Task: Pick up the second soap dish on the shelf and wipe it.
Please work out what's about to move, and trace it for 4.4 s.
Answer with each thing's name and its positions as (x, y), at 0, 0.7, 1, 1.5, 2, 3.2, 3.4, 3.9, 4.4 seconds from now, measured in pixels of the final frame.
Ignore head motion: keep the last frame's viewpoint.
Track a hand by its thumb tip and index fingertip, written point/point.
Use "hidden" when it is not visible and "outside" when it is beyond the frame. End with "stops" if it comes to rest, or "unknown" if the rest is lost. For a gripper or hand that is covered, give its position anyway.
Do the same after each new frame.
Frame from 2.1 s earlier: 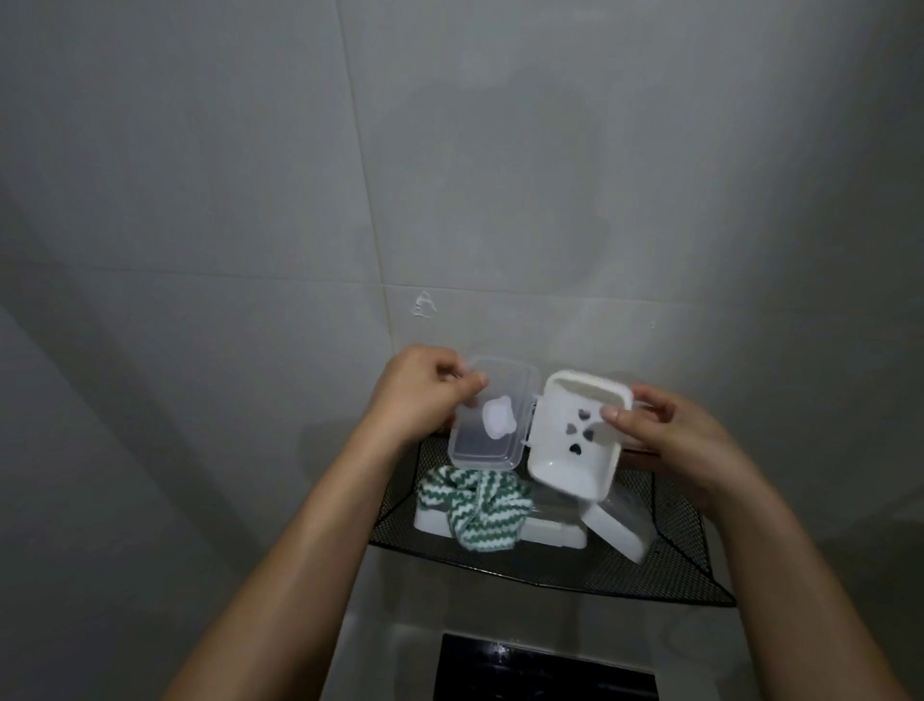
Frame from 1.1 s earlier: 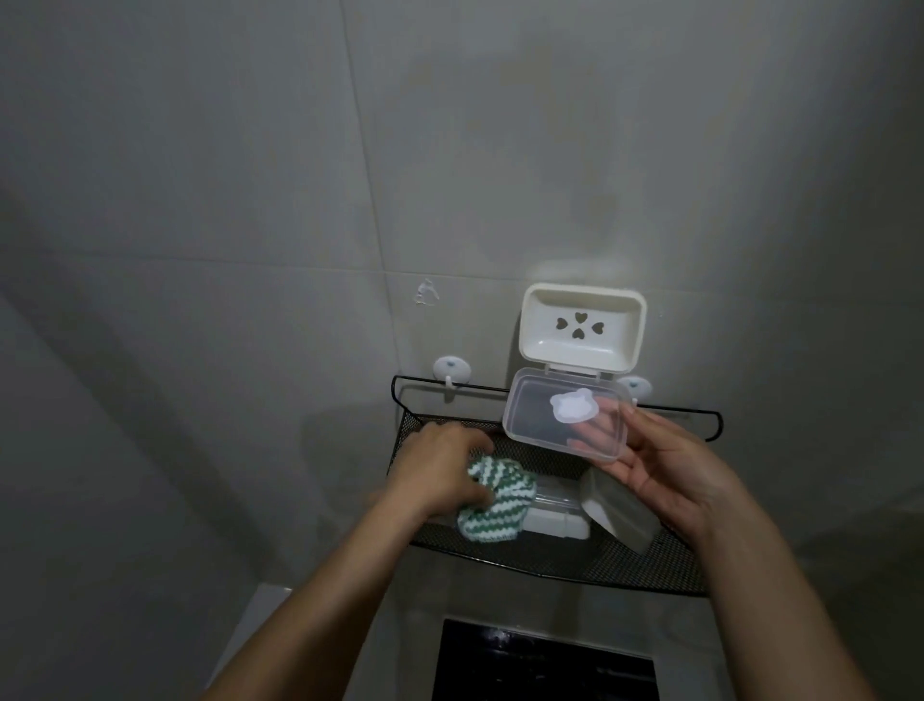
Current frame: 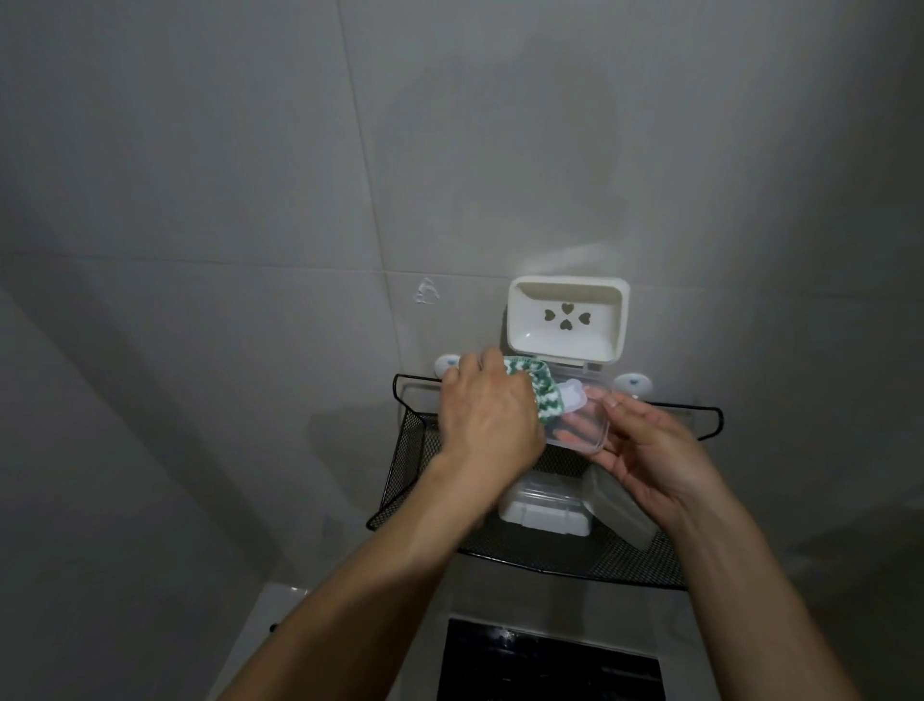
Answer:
white soap dish with clear hinged lid: (564, 351) (574, 341) (577, 336) (564, 367) (580, 350) (596, 362) (583, 367) (601, 370) (646, 369)
green and white striped cloth: (534, 387) (550, 394) (557, 398) (588, 424) (588, 417) (541, 436) (548, 444) (568, 457) (512, 483)
left hand: (536, 402)/(514, 384) (576, 409)/(614, 375) (581, 421)/(617, 407) (584, 422)/(610, 410) (594, 445)/(624, 429) (531, 410)/(521, 423) (539, 421)/(533, 431) (576, 423)/(598, 430) (510, 458)/(519, 454)
right hand: (599, 402)/(574, 395) (606, 401)/(575, 393) (613, 393)/(584, 386) (609, 396)/(581, 397) (615, 394)/(584, 404) (631, 404)/(601, 406) (618, 407)/(588, 413) (626, 412)/(600, 413) (669, 413)/(644, 409)

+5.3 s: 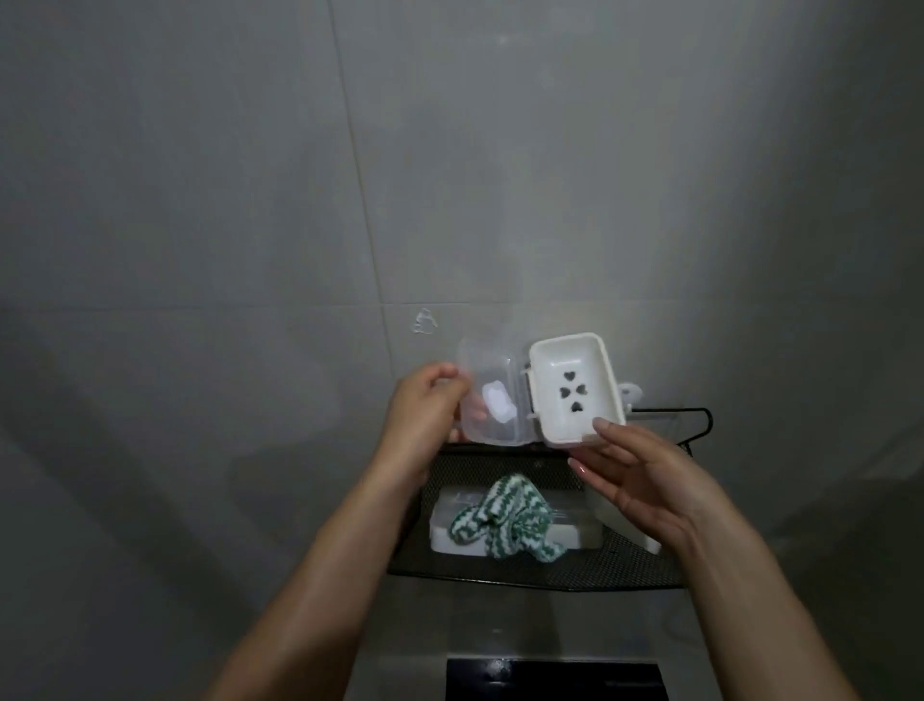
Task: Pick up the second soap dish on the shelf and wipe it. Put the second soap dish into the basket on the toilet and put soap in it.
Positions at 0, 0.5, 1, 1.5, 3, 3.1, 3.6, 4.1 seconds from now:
white soap dish with clear hinged lid: (549, 392) (504, 429) (437, 405) (318, 638) hidden hidden hidden hidden
left hand: (467, 380)/(475, 386) (448, 351)/(458, 337) (406, 459)/(373, 413) outside unknown
right hand: (590, 429)/(586, 421) (557, 451)/(553, 426) (489, 443)/(477, 385) (397, 591)/(341, 541) unknown

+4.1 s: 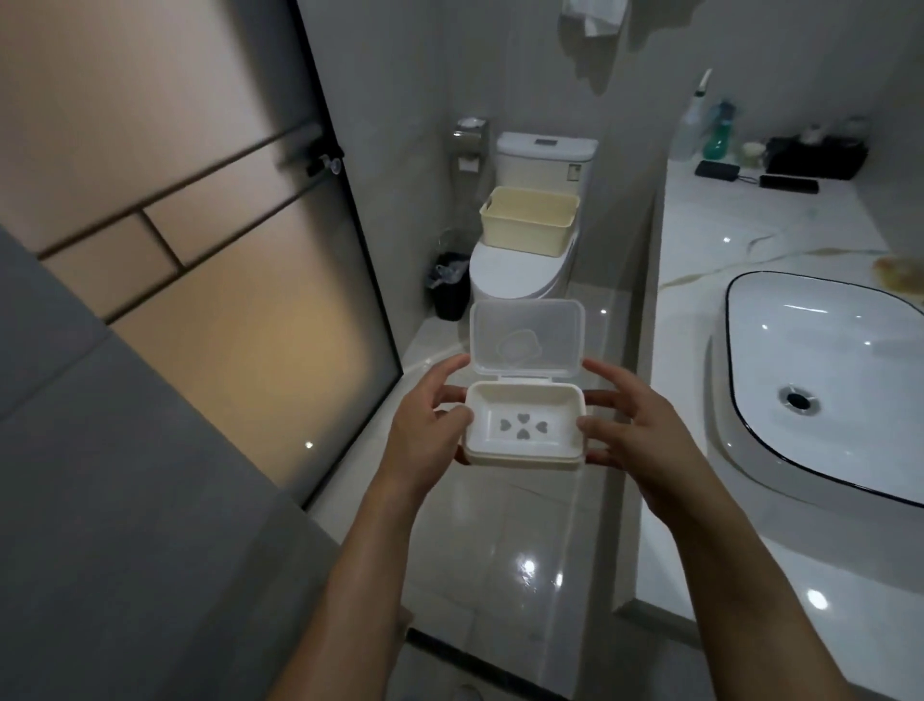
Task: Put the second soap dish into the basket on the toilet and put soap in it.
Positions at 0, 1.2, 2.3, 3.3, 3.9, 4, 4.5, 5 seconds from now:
white soap dish with clear hinged lid: (525, 393) (560, 201) (558, 170) (522, 239) (519, 256) (519, 256) (518, 245) (518, 245)
left hand: (467, 418)/(476, 356) (526, 211)/(534, 183) (534, 175)/(542, 160) (506, 242)/(507, 239) (504, 259)/(507, 256) (505, 257)/(506, 254) (507, 208)/(508, 202) (530, 229)/(530, 224)
right hand: (575, 418)/(584, 355) (586, 219)/(592, 190) (575, 185)/(583, 168) (532, 237)/(540, 235) (530, 258)/(536, 253) (529, 259)/(537, 254) (537, 208)/(538, 201) (540, 222)/(541, 219)

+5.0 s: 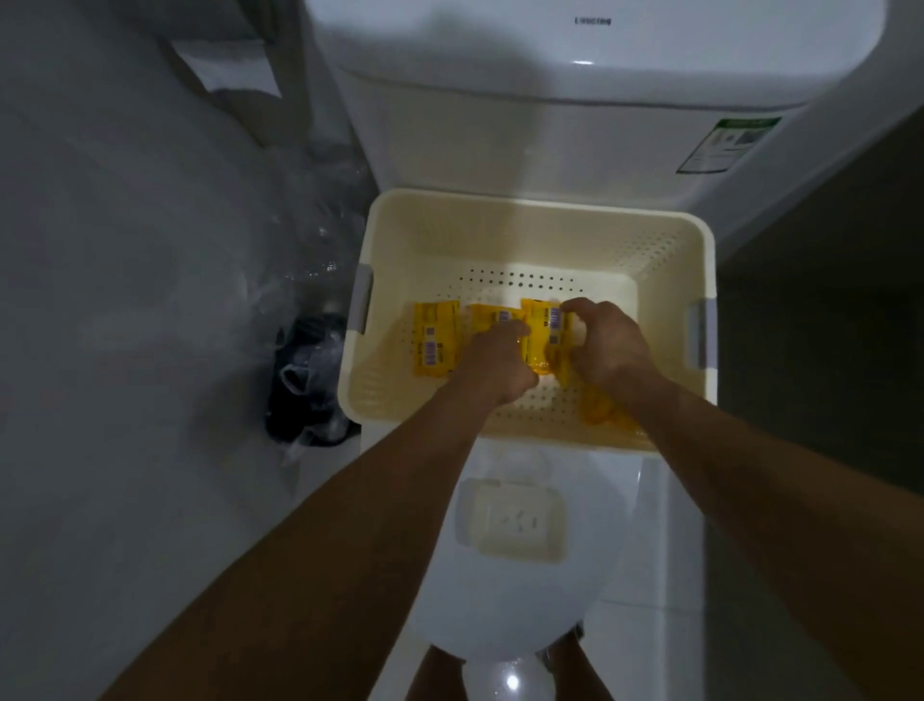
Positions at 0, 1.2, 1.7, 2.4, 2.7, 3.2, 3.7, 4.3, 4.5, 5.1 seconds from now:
white soap dish with clear hinged lid: (517, 509) (517, 509) (517, 509) (517, 509) (517, 509) (517, 509) (517, 509) (517, 509) (517, 509) (527, 533)
yellow wrapped soap bar: (544, 335) (551, 346) (522, 348) (532, 416) (529, 496) (518, 533) (521, 526) (522, 530) (524, 529) (524, 551)
left hand: (538, 380)/(526, 326) (525, 380)/(528, 370) (496, 311)/(498, 325) (509, 453)/(505, 427) (502, 478)/(497, 449) (493, 529)/(480, 514) (492, 508)/(477, 501) (491, 528)/(491, 502) (488, 524)/(486, 501) (461, 500)/(478, 511)
right hand: (565, 341)/(561, 307) (572, 329)/(574, 322) (576, 324)/(583, 342) (541, 416)/(529, 387) (530, 493)/(534, 460) (554, 551)/(560, 529) (549, 545)/(558, 520) (555, 551)/(546, 521) (559, 549)/(545, 526) (606, 536)/(592, 515)

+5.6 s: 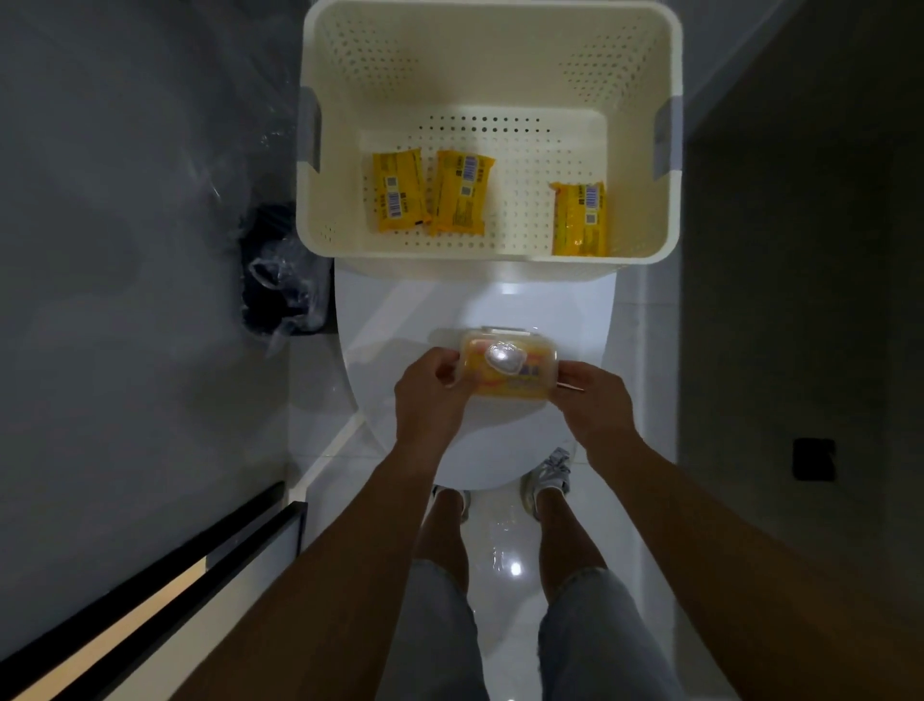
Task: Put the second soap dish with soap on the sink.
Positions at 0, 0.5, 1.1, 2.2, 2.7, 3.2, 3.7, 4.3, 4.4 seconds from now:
white soap dish with clear hinged lid: (508, 364) (697, 269) hidden hidden hidden outside outside outside outside
yellow wrapped soap bar: (508, 367) (681, 270) hidden hidden hidden outside outside outside outside
left hand: (480, 370)/(463, 359) (624, 253)/(591, 218) unknown
right hand: (545, 385)/(540, 370) (720, 330)/(744, 298) unknown

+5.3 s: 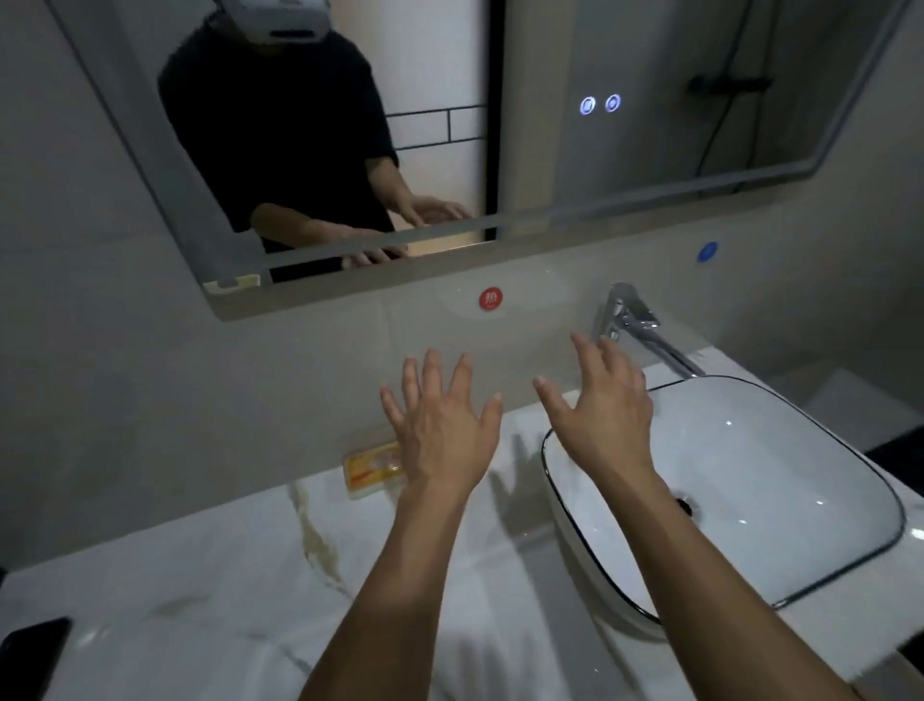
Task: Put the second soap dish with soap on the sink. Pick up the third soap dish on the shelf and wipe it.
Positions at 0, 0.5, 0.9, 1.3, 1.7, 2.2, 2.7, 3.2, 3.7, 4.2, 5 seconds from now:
left hand: (495, 389)/(462, 348) (792, 444)/(742, 362) outside outside outside outside outside outside outside outside outside
right hand: (543, 376)/(577, 333) (869, 472)/outside outside outside outside outside outside outside outside outside outside

